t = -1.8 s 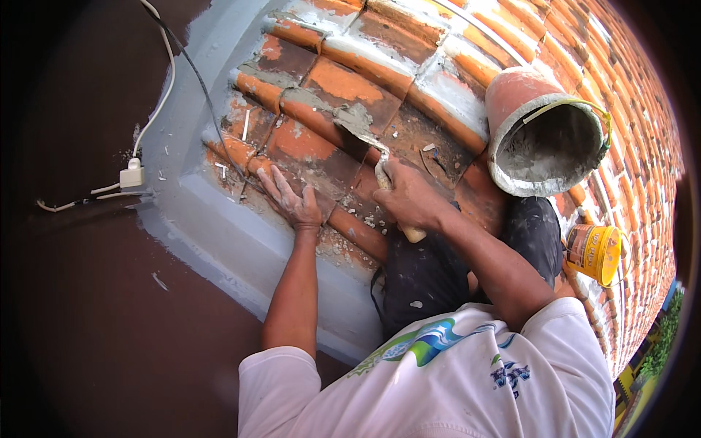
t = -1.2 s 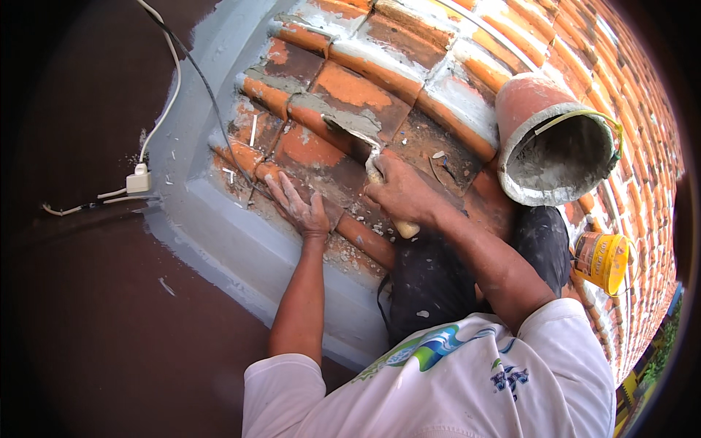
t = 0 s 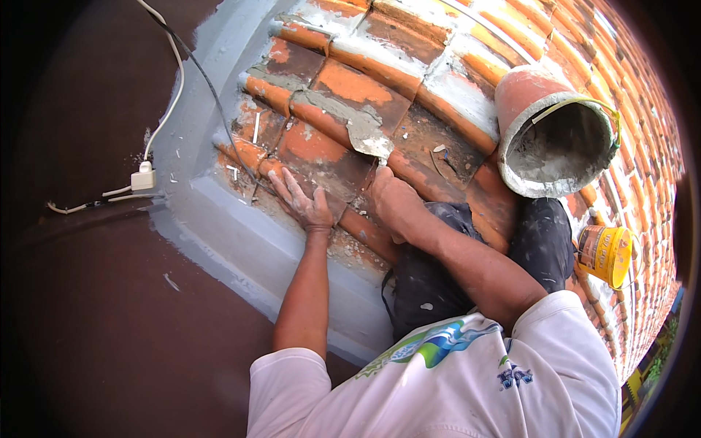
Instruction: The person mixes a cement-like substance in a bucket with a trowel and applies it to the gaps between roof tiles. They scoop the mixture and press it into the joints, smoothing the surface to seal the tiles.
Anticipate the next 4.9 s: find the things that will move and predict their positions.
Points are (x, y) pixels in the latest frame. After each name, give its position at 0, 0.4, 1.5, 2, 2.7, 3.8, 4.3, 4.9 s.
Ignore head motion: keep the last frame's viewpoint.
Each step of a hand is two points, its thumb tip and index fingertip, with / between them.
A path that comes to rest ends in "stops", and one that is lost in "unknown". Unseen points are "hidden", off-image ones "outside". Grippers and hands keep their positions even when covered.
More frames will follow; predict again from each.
metal trowel with wooden handle: (381, 163) (352, 131) (543, 163) (561, 212) (582, 263) (384, 188) (382, 182) (355, 191)
left hand: (320, 187)/(282, 169) (319, 187)/(282, 169) (480, 156)/(472, 131) (461, 167)/(447, 138) (466, 160)/(439, 140) (370, 209)/(345, 197) (381, 211)/(345, 198) (377, 210)/(343, 199)
right hand: (377, 195)/(385, 187) (351, 167)/(356, 155) (527, 173)/(532, 172) (563, 210)/(549, 219) (583, 272)/(561, 268) (359, 206)/(377, 199) (364, 202)/(379, 193) (349, 211)/(353, 217)

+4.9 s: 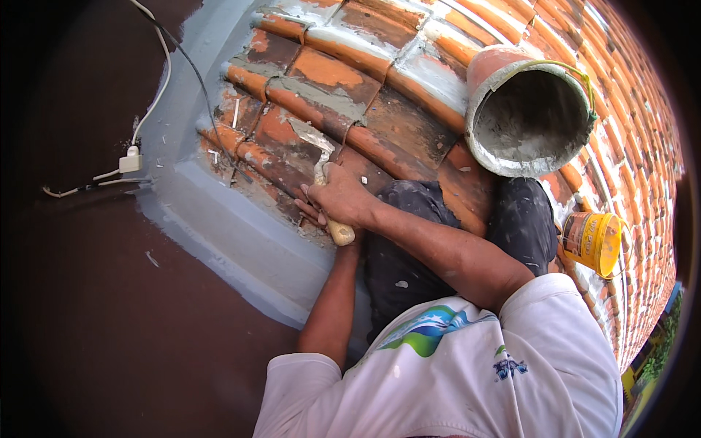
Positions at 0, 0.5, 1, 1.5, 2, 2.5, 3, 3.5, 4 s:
metal trowel with wooden handle: (321, 168) (371, 168) (532, 227) (492, 159) (532, 161) stops
reddish cement bucket with yellow handle: (529, 114) (529, 114) (529, 114) (529, 114) (514, 124) (506, 124) stops
left hand: (352, 192)/(318, 181) (351, 192)/(322, 179) (345, 189)/(316, 176) (465, 157)/(437, 97) (484, 103)/(465, 97) (394, 168)/(363, 141) (328, 240)/(298, 225) (311, 231)/(282, 216) (305, 228)/(280, 215)
right hand: (316, 188)/(323, 194) (353, 188)/(363, 188) (506, 245)/(507, 244) (476, 169)/(481, 166) (535, 176)/(535, 161) (569, 193)/(565, 186) (543, 211)/(547, 202) (544, 264)/(561, 257) (597, 251)/(591, 255)

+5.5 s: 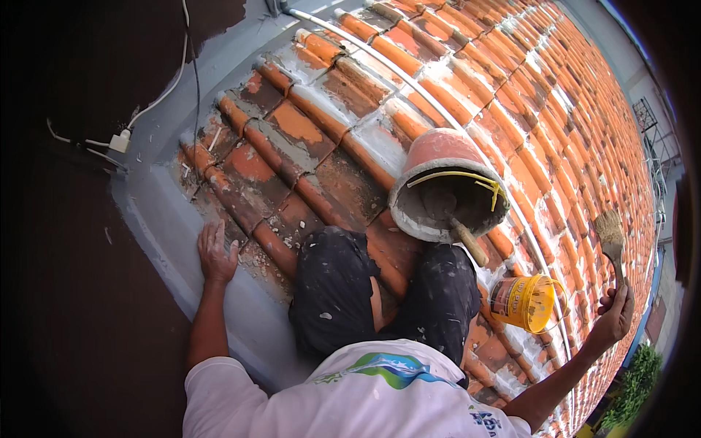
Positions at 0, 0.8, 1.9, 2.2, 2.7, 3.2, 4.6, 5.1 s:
paintbrush: (613, 250) (355, 18) (364, 38) (380, 52) (372, 39) (370, 58) (367, 59) (363, 64)
left hand: (233, 245)/(220, 221) (237, 255)/(222, 228) (234, 260)/(222, 234) (234, 259)/(222, 232) (236, 255)/(224, 231) (238, 253)/(226, 230) stops
right hand: (622, 290)/(620, 281) (365, 21)/(368, 23) (380, 27)/(380, 32) (397, 36)/(399, 44) (379, 25)/(396, 38) (371, 50)/(378, 58) (375, 71)/(375, 70) (367, 73)/(370, 78)

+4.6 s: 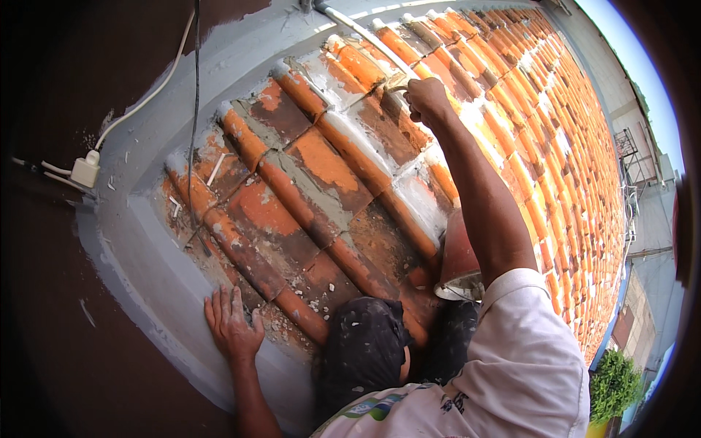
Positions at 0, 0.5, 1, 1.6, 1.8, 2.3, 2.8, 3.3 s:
paintbrush: (399, 89) (397, 95) (334, 56) (316, 53) (293, 59) (315, 58) (329, 57) (334, 63)
right hand: (410, 107)/(410, 106) (404, 109)/(405, 115) (350, 60)/(355, 74) (322, 52)/(326, 55) (307, 54)/(309, 56) (326, 46)/(331, 48) (343, 50)/(343, 55) (349, 51)/(349, 57)

